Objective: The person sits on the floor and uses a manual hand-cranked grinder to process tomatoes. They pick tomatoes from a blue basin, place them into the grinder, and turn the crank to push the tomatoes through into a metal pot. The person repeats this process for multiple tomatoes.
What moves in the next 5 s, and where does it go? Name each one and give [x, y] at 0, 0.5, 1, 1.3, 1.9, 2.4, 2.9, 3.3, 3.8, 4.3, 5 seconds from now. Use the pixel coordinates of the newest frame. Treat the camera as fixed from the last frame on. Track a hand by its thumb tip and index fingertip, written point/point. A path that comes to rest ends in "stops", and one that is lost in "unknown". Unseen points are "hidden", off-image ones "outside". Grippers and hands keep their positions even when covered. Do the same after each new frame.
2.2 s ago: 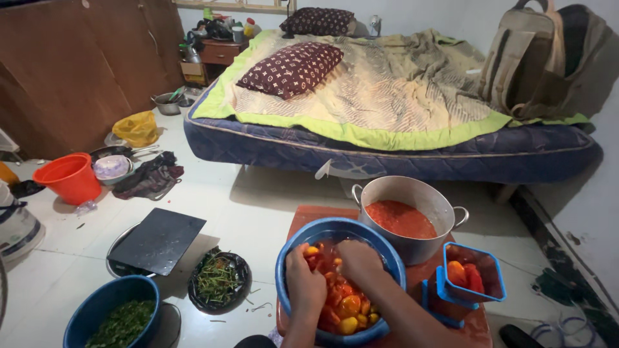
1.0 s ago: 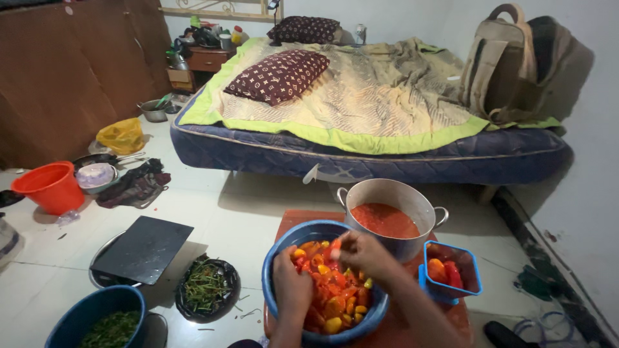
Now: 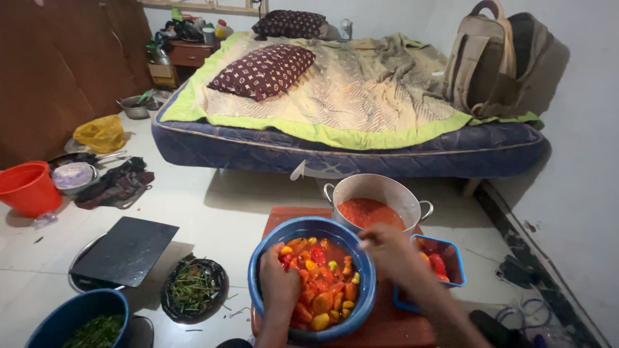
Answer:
deep red plum tomato: hidden hidden [325, 249] [317, 248] [315, 248] [360, 238] [421, 250] stops
yellow-green plum tomato: hidden hidden hidden hidden hidden hidden hidden hidden [319, 250] [305, 264] [318, 238]
left hand: [287, 267]/[280, 244] [284, 266]/[277, 244] [304, 262]/[295, 245] [309, 267]/[305, 255] [317, 270]/[314, 265] [296, 264]/[296, 249] [297, 267]/[298, 255] [295, 269]/[297, 254] [298, 266]/[297, 250] [313, 269]/[304, 259] [308, 266]/[303, 266]
right hand: [360, 247]/[359, 240] [316, 262]/[313, 258] [329, 237]/[317, 242] [317, 247]/[312, 248] [310, 255]/[310, 246] [355, 245]/[354, 235] [350, 251]/[349, 241] [319, 289]/[314, 270] [323, 256]/[319, 247] [311, 255]/[311, 246] [316, 241]/[310, 232]

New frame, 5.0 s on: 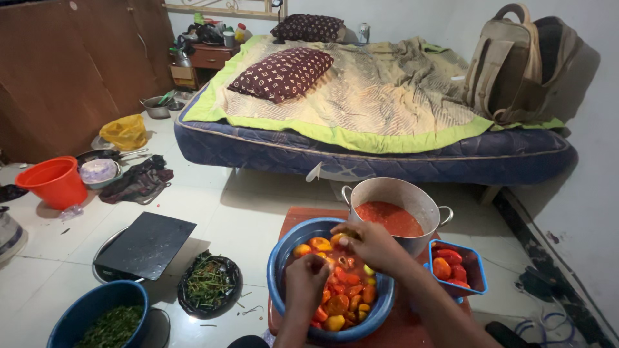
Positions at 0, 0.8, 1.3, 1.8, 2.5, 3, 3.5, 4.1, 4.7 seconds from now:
yellow-green plum tomato: [341, 238] [347, 267] [461, 250] [455, 260] stops
left hand: [329, 265]/[324, 265] [329, 262]/[326, 258] [313, 261]/[316, 245] [308, 268]/[309, 248] [309, 270]/[308, 246] [309, 265]/[308, 245] stops
right hand: [340, 241]/[333, 231] [343, 268]/[343, 261] [454, 251]/[461, 244] [343, 257]/[337, 245] [334, 266]/[326, 252] [347, 252]/[340, 246] [321, 267]/[321, 253] [345, 234]/[335, 241] [346, 262]/[339, 247]

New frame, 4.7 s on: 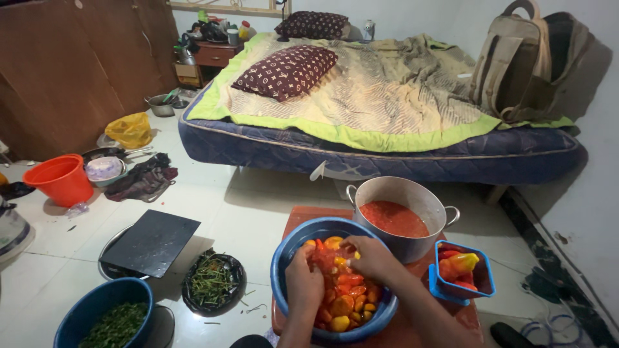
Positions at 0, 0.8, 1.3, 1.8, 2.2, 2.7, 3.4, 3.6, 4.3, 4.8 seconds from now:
orange-red tomato: hidden hidden [340, 256] [352, 247] [358, 250] [456, 268] [450, 266] stops
left hand: [313, 264]/[312, 246] [309, 258]/[309, 244] [314, 259]/[315, 246] [325, 265]/[324, 247] [331, 263]/[326, 247] [324, 264]/[319, 249] [325, 261]/[321, 247] [325, 267]/[323, 249] [324, 260]/[325, 248] [339, 278]/[332, 253]
right hand: [350, 261]/[344, 246] [323, 303]/[319, 294] [335, 271]/[333, 264] [341, 255]/[341, 241] [361, 260]/[355, 244] [472, 276]/[461, 258] [400, 266]/[396, 254] [348, 302]/[339, 285] [354, 241]/[343, 253] [344, 265]/[335, 238]

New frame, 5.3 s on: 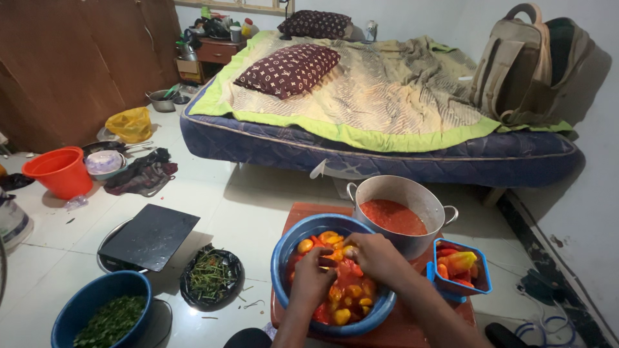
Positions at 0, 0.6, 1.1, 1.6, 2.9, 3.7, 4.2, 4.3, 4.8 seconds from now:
yellow-orange oval tomato: [349, 251] [393, 238] [426, 256] [462, 274] stops
split orange-red tomato: hidden hidden hidden hidden [327, 257] [342, 251] [335, 253] [330, 251] [329, 254]
left hand: [334, 271]/[332, 252] [333, 268]/[330, 251] [332, 265]/[329, 252] [333, 303]/[335, 298] [296, 250]/[301, 235] [328, 256]/[325, 248] [324, 255]/[325, 252] [323, 254]/[324, 248] [328, 259]/[328, 249]
right hand: [347, 254]/[346, 245] [392, 243]/[388, 235] [425, 252]/[425, 240] [354, 295]/[343, 287] [331, 264]/[328, 249] [341, 260]/[343, 242] [348, 255]/[346, 245] [344, 261]/[341, 249] [329, 274]/[335, 255]

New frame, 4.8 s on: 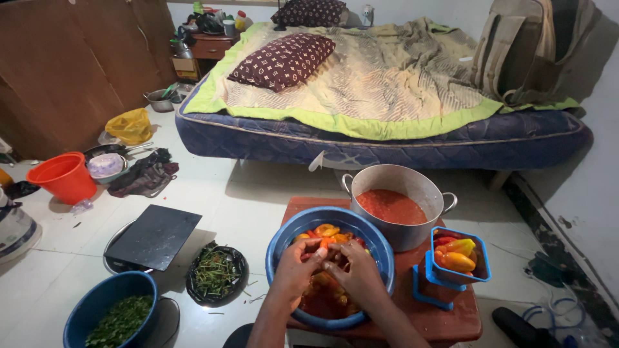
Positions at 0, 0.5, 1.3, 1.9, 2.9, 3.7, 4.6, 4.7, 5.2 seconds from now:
left hand: [324, 252]/[324, 242] [327, 253]/[325, 246] [327, 249]/[326, 240] [319, 246]/[318, 237] [316, 246]/[323, 238] [321, 247]/[323, 240] [326, 265]/[326, 247] [327, 270]/[331, 254] [331, 264]/[317, 239]
right hand: [326, 266]/[331, 248] [329, 273]/[332, 253] [327, 269]/[329, 254] [325, 267]/[334, 256] [332, 258]/[335, 248] [339, 251]/[339, 253] [328, 224]/[322, 220] [303, 223]/[299, 218] [219, 192]/[218, 182]

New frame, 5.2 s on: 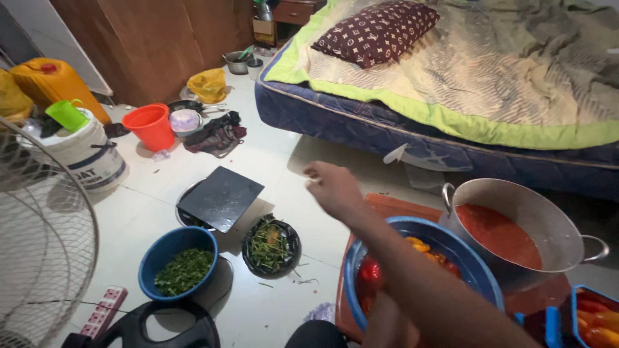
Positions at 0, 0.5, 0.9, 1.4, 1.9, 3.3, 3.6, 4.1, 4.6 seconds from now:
split orange-red tomato: hidden [434, 268] [472, 284] outside hidden [613, 326] stops
red tomato: hidden hidden hidden hidden hidden hidden hidden [406, 296] [430, 281]
left hand: [431, 299]/[416, 263] [431, 299]/[399, 249] [410, 283]/[405, 255] [401, 280]/[401, 253] [395, 271]/[392, 250] [385, 273]/[383, 245] [385, 274]/[381, 246] [389, 269]/[383, 246] [435, 285]/[424, 268]
right hand: [308, 183]/[307, 171] [431, 288]/[426, 261] [466, 291]/[471, 278] outside [532, 285]/[536, 265] [412, 317]/[401, 301] [388, 316]/[388, 307] [406, 312]/[400, 289] [435, 301]/[434, 272]

